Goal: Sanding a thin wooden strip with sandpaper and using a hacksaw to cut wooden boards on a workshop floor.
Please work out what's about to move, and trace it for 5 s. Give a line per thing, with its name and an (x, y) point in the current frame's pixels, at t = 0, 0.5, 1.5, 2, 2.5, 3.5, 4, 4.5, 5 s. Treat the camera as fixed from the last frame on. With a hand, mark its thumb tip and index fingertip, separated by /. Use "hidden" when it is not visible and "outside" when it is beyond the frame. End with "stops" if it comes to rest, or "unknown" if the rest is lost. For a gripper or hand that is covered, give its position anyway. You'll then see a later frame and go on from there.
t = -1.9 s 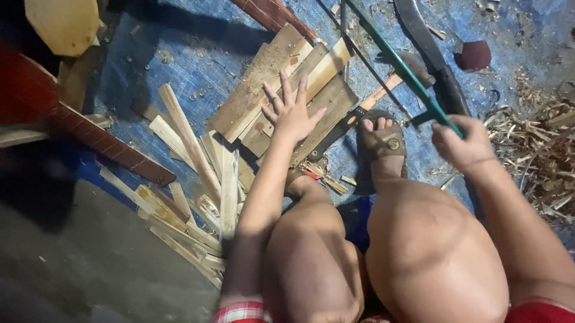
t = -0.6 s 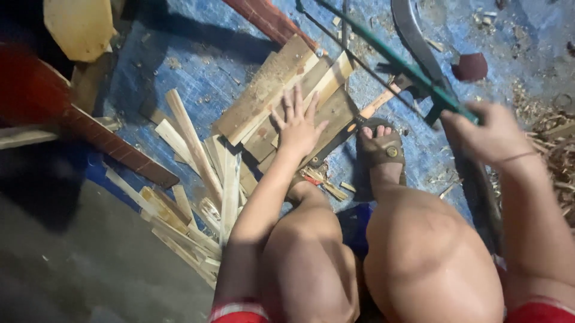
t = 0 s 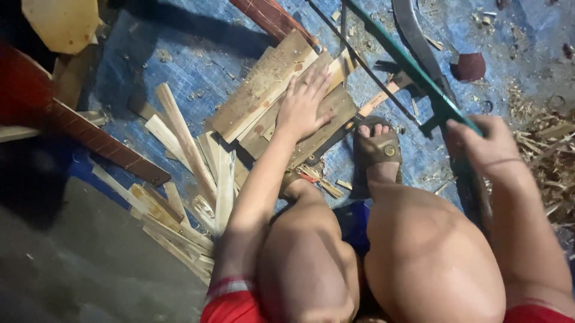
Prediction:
green-framed hacksaw: (395, 59) (388, 58) (364, 40) (390, 72) (366, 47) (380, 66) (360, 35) (392, 73) (349, 36)
left hand: (337, 113)/(330, 75) (336, 111)/(329, 72) (333, 103)/(324, 67) (332, 98)/(322, 65) (331, 93)/(320, 63) (330, 90)/(319, 61) (330, 96)/(320, 62) (331, 96)/(320, 64) (329, 95)/(317, 67)
right hand: (453, 127)/(451, 137) (443, 121)/(443, 132) (400, 98)/(401, 113) (440, 143)/(438, 151) (409, 110)/(408, 117) (426, 133)/(421, 133) (397, 84)/(394, 91) (446, 154)/(444, 162) (380, 81)/(382, 91)

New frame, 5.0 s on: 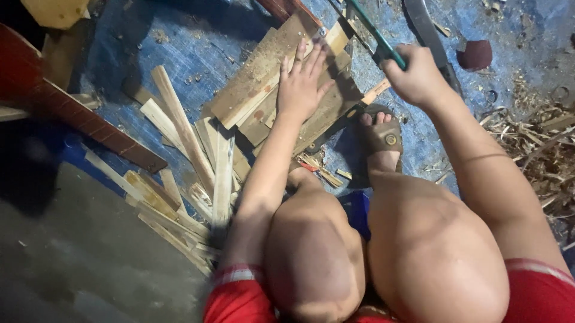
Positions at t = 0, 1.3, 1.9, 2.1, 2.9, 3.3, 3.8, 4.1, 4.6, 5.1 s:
green-framed hacksaw: (359, 16) (400, 63) (363, 17) (374, 29) (346, 14) (368, 24) (388, 40) (346, 7) (402, 62) (359, 12)
right hand: (389, 66)/(390, 76) (451, 140)/(446, 146) (392, 68)/(393, 78) (415, 99)/(415, 111) (394, 88)/(395, 97) (410, 97)/(405, 99) (436, 110)/(429, 114) (384, 69)/(385, 80) (471, 152)/(464, 158) (391, 57)/(390, 69)

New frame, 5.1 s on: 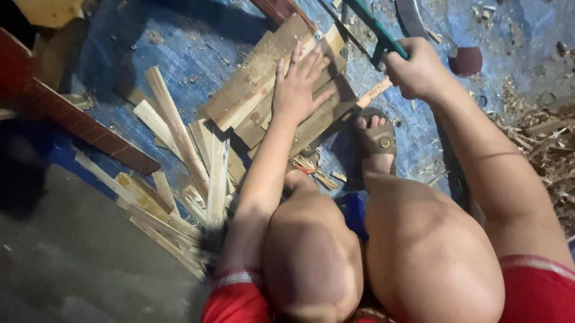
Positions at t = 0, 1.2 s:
green-framed hacksaw: (359, 14) (412, 74)
left hand: (336, 91)/(327, 56) (346, 102)/(341, 61)
right hand: (391, 58)/(390, 71) (462, 161)/(453, 166)

